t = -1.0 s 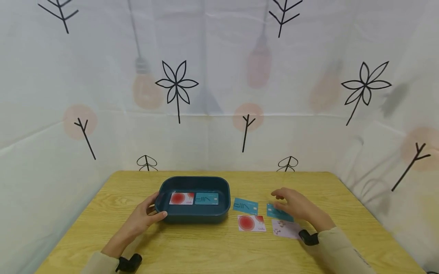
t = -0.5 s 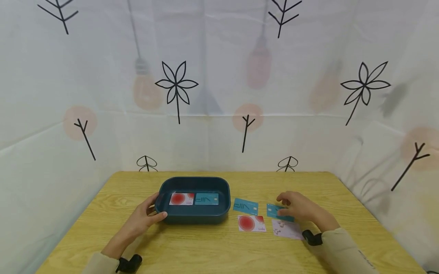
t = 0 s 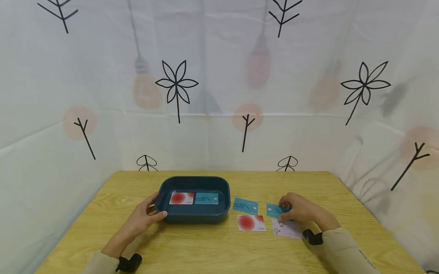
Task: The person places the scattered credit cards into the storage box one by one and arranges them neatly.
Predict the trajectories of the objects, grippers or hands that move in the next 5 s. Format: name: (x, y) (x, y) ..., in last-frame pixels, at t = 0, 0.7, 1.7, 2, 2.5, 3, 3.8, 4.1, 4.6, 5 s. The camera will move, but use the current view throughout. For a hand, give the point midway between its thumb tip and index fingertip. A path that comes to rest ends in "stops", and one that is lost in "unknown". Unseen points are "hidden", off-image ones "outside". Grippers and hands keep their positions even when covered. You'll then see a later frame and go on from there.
teal VIP card: (279, 212) (279, 212) (279, 209) (279, 207) (277, 205) (275, 204) (273, 202) (272, 201) (268, 200) (264, 198)
right hand: (285, 214) (289, 215) (287, 209) (289, 205) (289, 202) (287, 201) (286, 199) (285, 198) (280, 197) (277, 195)

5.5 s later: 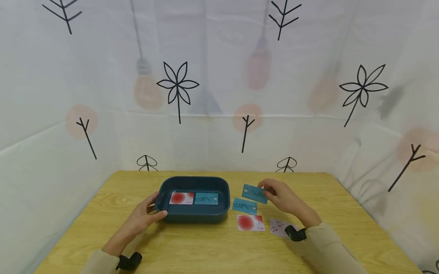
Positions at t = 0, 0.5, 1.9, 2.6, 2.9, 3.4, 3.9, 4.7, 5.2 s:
teal VIP card: (254, 193) (247, 190) (199, 198) (187, 204) (183, 204) (180, 206) stops
right hand: (268, 191) (260, 186) (210, 194) (198, 200) (193, 199) (189, 202) (189, 203) (189, 205) (188, 207)

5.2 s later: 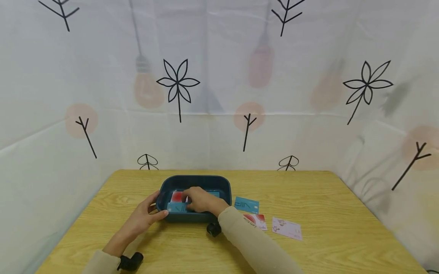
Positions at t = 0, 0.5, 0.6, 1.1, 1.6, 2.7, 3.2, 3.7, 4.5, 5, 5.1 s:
right hand: (189, 207) (189, 206) (189, 206) (192, 203) (199, 199) (231, 194) (246, 193) (251, 200) (254, 207) stops

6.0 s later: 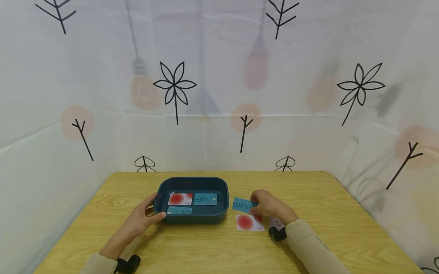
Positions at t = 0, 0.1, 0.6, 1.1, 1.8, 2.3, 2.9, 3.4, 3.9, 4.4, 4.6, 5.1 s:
teal VIP card: (245, 205) (245, 206) (244, 205) (244, 204) (244, 204) (244, 203) (244, 202) (245, 201) (245, 194) (245, 189) (244, 188) (240, 187)
right hand: (256, 208) (256, 208) (256, 207) (254, 207) (255, 203) (255, 201) (256, 200) (257, 197) (257, 192) (257, 187) stops

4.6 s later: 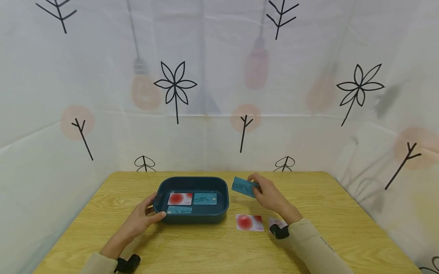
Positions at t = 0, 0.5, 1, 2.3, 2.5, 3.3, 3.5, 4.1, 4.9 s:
teal VIP card: (244, 187) (241, 187) (234, 189) (211, 193) (209, 194) (204, 201) (204, 202) (204, 204) (204, 207)
right hand: (257, 185) (254, 185) (248, 187) (222, 190) (220, 191) (212, 197) (211, 200) stops

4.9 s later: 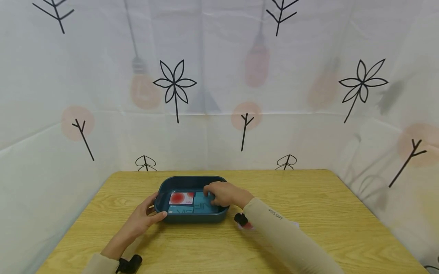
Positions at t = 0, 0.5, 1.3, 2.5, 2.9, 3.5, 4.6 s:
right hand: (213, 202) (213, 205) (213, 205) (216, 197) (229, 196) (247, 201) (271, 214)

